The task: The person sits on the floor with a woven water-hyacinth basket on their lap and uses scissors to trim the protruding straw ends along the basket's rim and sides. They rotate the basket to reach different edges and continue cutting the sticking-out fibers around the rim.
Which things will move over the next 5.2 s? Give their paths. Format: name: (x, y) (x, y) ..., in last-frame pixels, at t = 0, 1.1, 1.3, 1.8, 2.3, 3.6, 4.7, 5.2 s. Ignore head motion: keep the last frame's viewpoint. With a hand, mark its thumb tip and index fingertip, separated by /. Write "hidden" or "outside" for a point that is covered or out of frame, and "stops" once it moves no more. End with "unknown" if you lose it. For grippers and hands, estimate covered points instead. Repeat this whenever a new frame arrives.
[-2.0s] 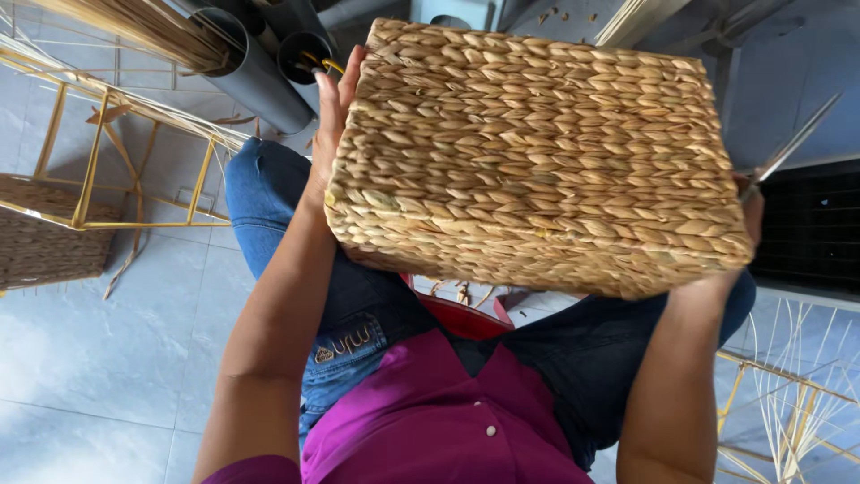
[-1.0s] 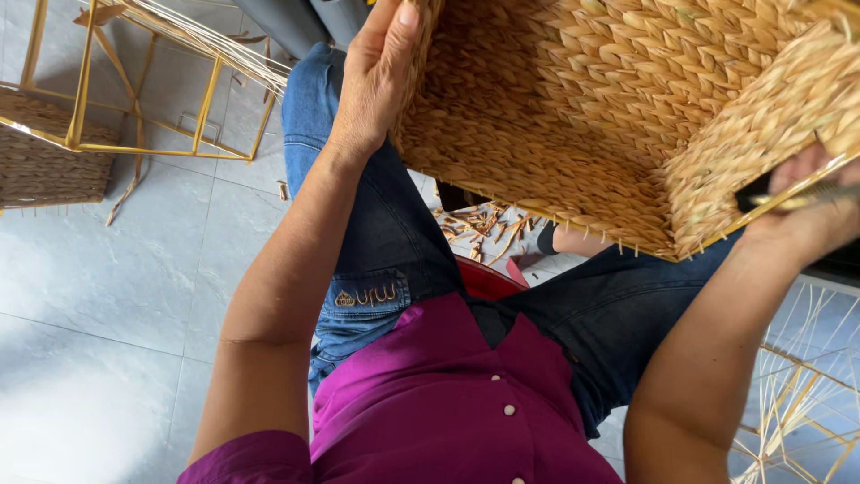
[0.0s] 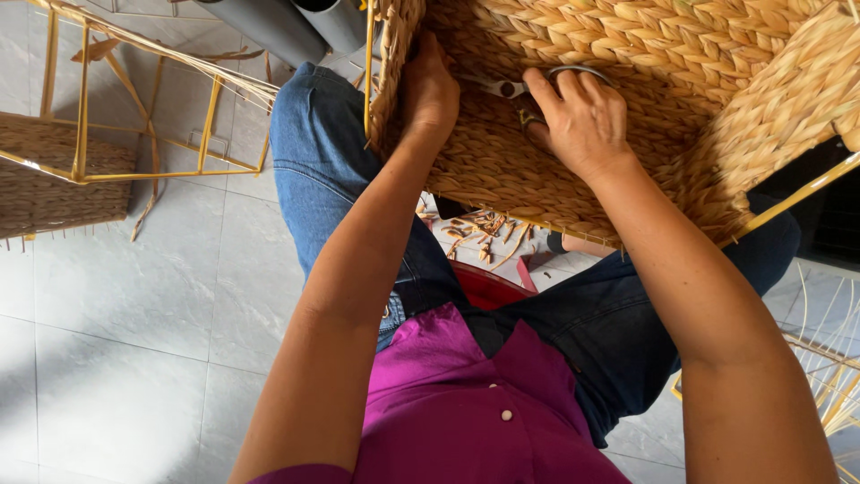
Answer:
woven water-hyacinth basket: (605, 94) (607, 94) (607, 96) (597, 98) (602, 93) (608, 101) (599, 111) (601, 112)
metal scissors: (517, 91) (498, 87) (511, 94) (560, 109) (549, 110) (562, 126) (540, 142) (538, 135)
left hand: (444, 51)/(442, 23) (442, 49)/(435, 20) (441, 50)/(436, 33) (520, 254)/(531, 235) (480, 144)/(455, 111) (472, 99)/(482, 78) (478, 88)/(471, 78) (478, 81)/(476, 70)
right hand: (527, 122)/(524, 61) (525, 84)/(504, 52) (530, 110)/(520, 69) (552, 145)/(573, 99) (545, 142)/(559, 95) (564, 157)/(573, 114) (546, 173)/(545, 134) (547, 162)/(540, 127)

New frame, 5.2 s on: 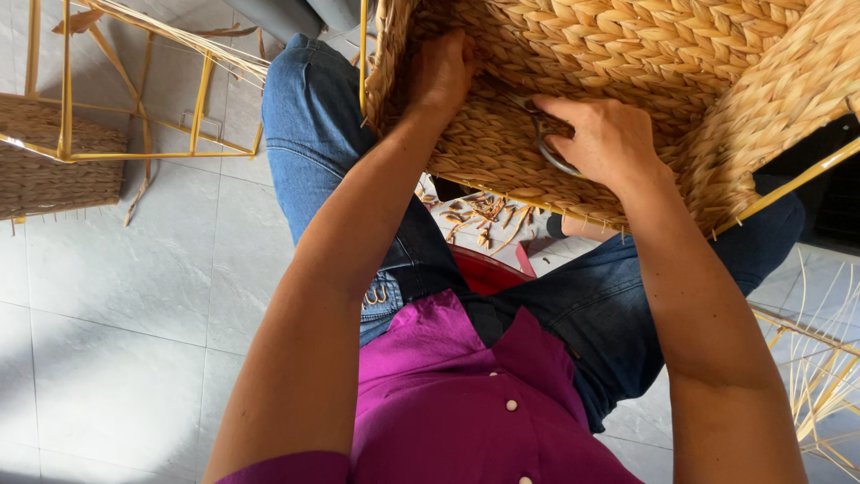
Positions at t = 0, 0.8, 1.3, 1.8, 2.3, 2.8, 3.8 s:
woven water-hyacinth basket: (602, 87) (606, 83) (602, 83) (607, 84) (603, 87) (604, 71) (617, 56)
metal scissors: (536, 110) (538, 123) (568, 112) (546, 95) (534, 84) (558, 42) outside
left hand: (475, 56)/(473, 43) (473, 48)/(470, 28) (490, 33)/(485, 18) (485, 45)/(477, 43) (482, 48)/(473, 41) outside outside
right hand: (546, 139)/(539, 102) (531, 141)/(534, 103) (560, 149)/(578, 100) (562, 137)/(551, 83) (547, 119)/(529, 65) (565, 78)/(564, 27) (558, 25)/outside

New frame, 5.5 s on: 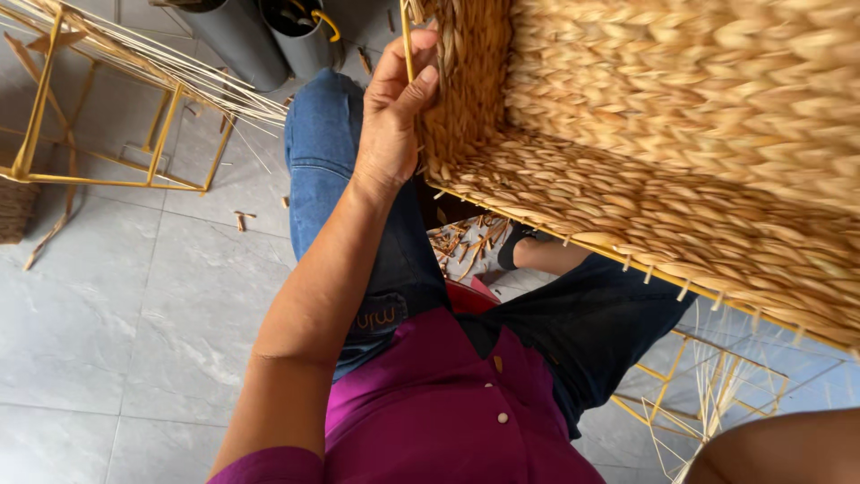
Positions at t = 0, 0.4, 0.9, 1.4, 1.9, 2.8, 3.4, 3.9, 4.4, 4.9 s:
woven water-hyacinth basket: (645, 121) (657, 130) (584, 141) (577, 132) (566, 123) (589, 141) (636, 116) (649, 140) (583, 170) (611, 195)
metal scissors: hidden hidden (720, 252) (518, 128) (495, 118) (741, 259) outside outside outside (832, 332)
left hand: (433, 75)/(430, 37) (421, 69)/(414, 29) (423, 98)/(433, 69) (433, 86)/(447, 52) (433, 90)/(444, 62) (431, 91)/(443, 60) (369, 94)/(370, 52) (289, 125)/(297, 106) (279, 128)/(334, 88) (354, 123)/(403, 103)

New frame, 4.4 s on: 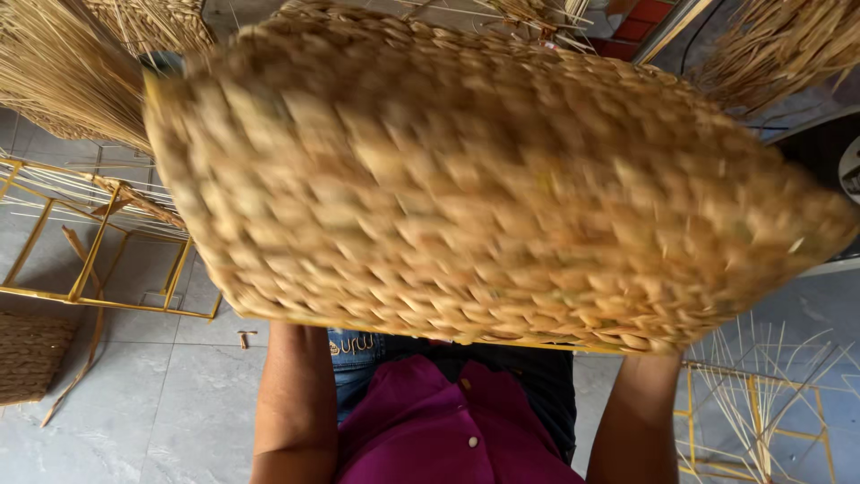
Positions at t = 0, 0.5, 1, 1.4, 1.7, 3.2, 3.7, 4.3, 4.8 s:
woven water-hyacinth basket: (484, 188) (530, 215) (535, 227) (527, 210) (522, 227) (475, 269) (475, 265) (475, 255) (474, 251)
metal scissors: (781, 255) (768, 282) hidden hidden hidden hidden hidden hidden hidden
left hand: (256, 202)/(294, 173) (318, 205)/(355, 187) (335, 192)/(378, 162) (316, 171)/(380, 162) (330, 185)/(378, 173) (493, 355)/(515, 335) (515, 347)/(537, 317) (518, 338)/(536, 309) (540, 343)/(547, 290)
right hand: (677, 257)/(700, 208) (702, 281)/(715, 242) (669, 269)/(672, 231) (643, 243)/(640, 208) (638, 255)/(634, 221) (619, 285)/(613, 253) stops

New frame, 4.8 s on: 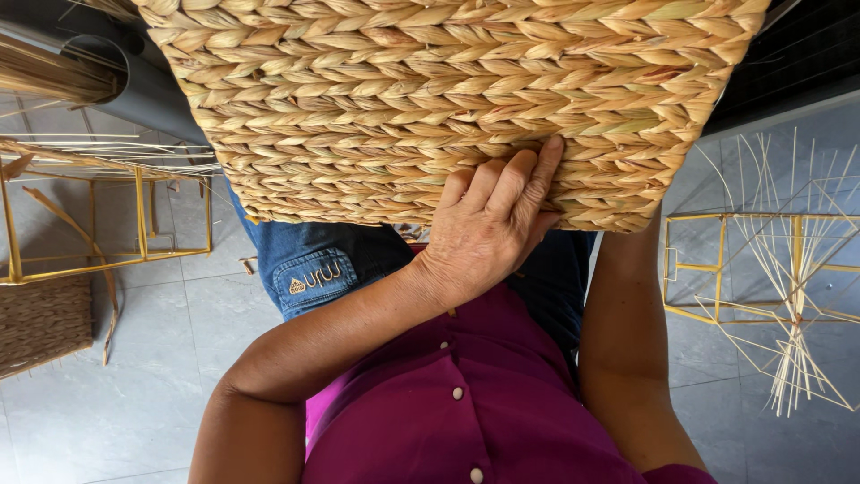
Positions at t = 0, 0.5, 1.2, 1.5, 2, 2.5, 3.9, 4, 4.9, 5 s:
woven water-hyacinth basket: (450, 105) (452, 96) (442, 83) (438, 80) (436, 73) (431, 66) (430, 54) (434, 56) (516, 20) (521, 12)
metal scissors: hidden hidden (777, 8) (777, 11) (772, 11) (765, 15) (754, 25) (755, 25) hidden hidden
left hand: (550, 219)/(553, 142) (548, 208)/(555, 135) (584, 188)/(595, 89) (584, 184)/(599, 87) (589, 175)/(599, 75) (590, 169)/(598, 73) (618, 136)/(629, 17) (619, 135)/(629, 18) (383, 62)/(364, 25) (299, 62)/(266, 26)
right hand: (665, 113)/(651, 64) (664, 111)/(648, 64) (654, 110)/(635, 65) (656, 112)/(636, 67) (651, 109)/(630, 66) (654, 106)/(631, 61) (662, 89)/(639, 45) (659, 91)/(637, 50) (698, 43)/(681, 3) (696, 37)/outside

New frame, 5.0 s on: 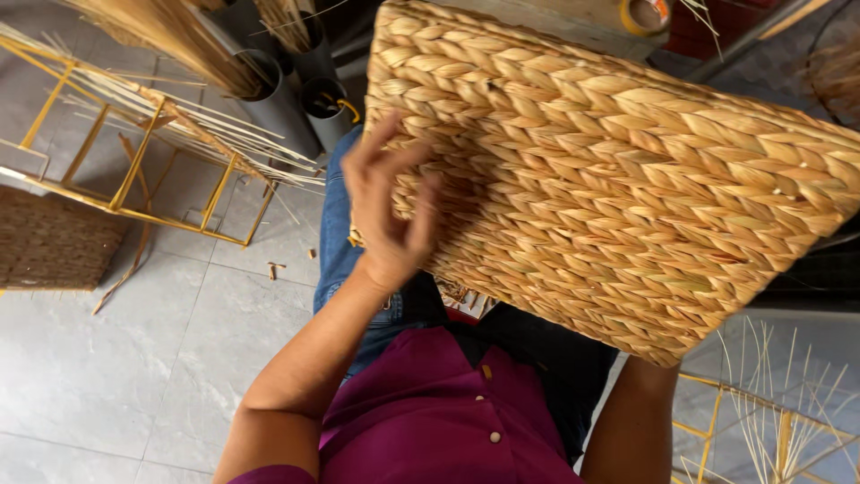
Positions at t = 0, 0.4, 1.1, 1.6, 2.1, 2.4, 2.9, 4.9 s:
woven water-hyacinth basket: (585, 175) (593, 167) (578, 174) (576, 176) (573, 176) (579, 177) (582, 186) outside
metal scissors: hidden hidden (687, 191) (614, 165) (819, 264) (797, 336) (729, 358) (603, 212)
left hand: (439, 173)/(433, 148) (425, 49)/outside (495, 97)/(479, 7) (499, 97)/(473, 9) (502, 103)/(459, 16) (408, 68)/(407, 10) (440, 153)/(436, 101) outside
right hand: (714, 247)/(707, 213) (723, 234)/(723, 204) (649, 221)/(699, 163) (649, 201)/(624, 132) (770, 240)/(809, 223) (775, 311)/(824, 286) (744, 303)/(804, 255) (587, 202)/(589, 196)

